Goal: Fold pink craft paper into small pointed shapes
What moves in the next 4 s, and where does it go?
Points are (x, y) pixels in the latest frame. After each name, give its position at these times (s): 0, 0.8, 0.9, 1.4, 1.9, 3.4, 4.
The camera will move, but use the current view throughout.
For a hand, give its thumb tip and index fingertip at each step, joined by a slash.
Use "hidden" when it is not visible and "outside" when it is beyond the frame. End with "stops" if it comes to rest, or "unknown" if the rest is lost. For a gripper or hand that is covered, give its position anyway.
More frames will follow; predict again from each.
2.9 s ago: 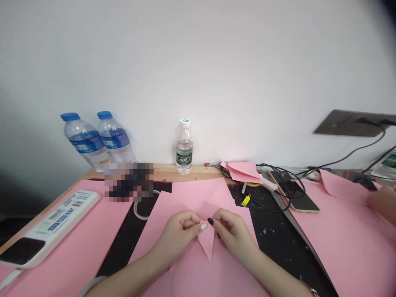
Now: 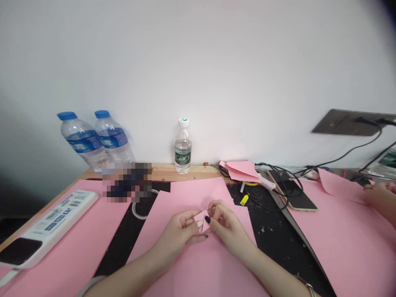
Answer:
left hand: (207, 222)/(210, 217) (209, 227)/(203, 215) (210, 229)/(201, 216) (208, 230)/(202, 215) (203, 215)/(207, 223) (206, 218)/(210, 218) (201, 214)/(208, 214)
right hand: (208, 217)/(217, 227) (208, 216)/(215, 223) (208, 217)/(218, 229) (210, 218)/(217, 233) (212, 215)/(216, 225) (215, 218)/(206, 215) (215, 224)/(202, 213)

